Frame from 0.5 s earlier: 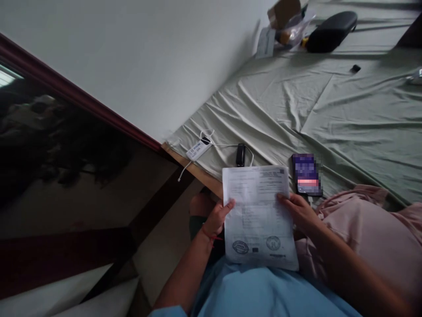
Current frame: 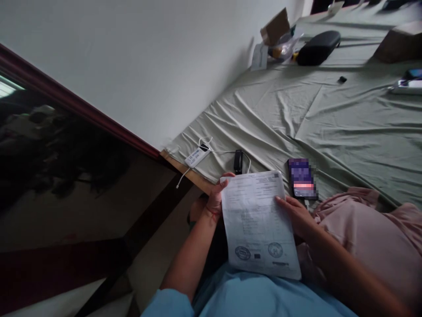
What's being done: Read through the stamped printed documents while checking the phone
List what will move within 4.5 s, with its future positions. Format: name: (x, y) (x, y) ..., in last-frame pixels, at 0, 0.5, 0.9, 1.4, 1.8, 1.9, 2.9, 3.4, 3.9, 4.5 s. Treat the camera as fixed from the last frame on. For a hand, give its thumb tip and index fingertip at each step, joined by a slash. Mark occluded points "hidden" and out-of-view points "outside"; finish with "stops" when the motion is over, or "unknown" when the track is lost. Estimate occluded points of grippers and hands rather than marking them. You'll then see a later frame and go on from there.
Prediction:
stack of stamped printed documents: (259, 224) (258, 218) (261, 220) (258, 214) (258, 213) (258, 213) (263, 210) (265, 216) (252, 202) (254, 192)
right hand: (274, 199)/(270, 201) (274, 195)/(268, 196) (275, 196)/(272, 199) (274, 191)/(271, 196) (277, 191)/(279, 199) (277, 190)/(279, 199) (281, 187)/(282, 195) (284, 195)/(283, 203) (276, 184)/(274, 192) (277, 187)/(275, 189)

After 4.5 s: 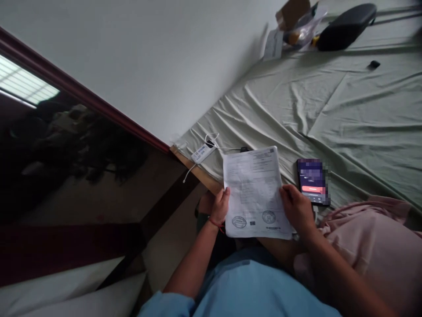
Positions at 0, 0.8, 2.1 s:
right hand: (280, 190)/(279, 192) (280, 189)/(281, 192) (278, 193)/(283, 200)

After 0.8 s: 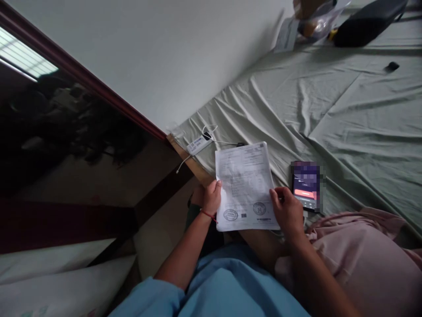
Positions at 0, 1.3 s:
left hand: (222, 179)/(221, 190) (227, 182)/(227, 184)

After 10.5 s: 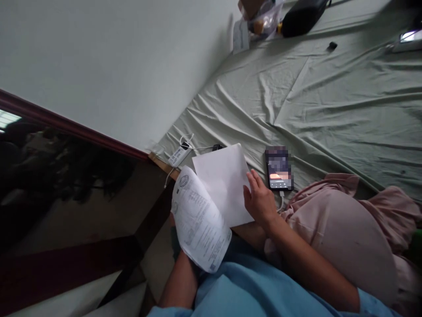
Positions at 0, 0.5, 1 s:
stack of stamped printed documents: (211, 201) (213, 200) (191, 220)
right hand: (247, 187)/(246, 174) (245, 189)/(244, 177) (254, 181)/(249, 176)

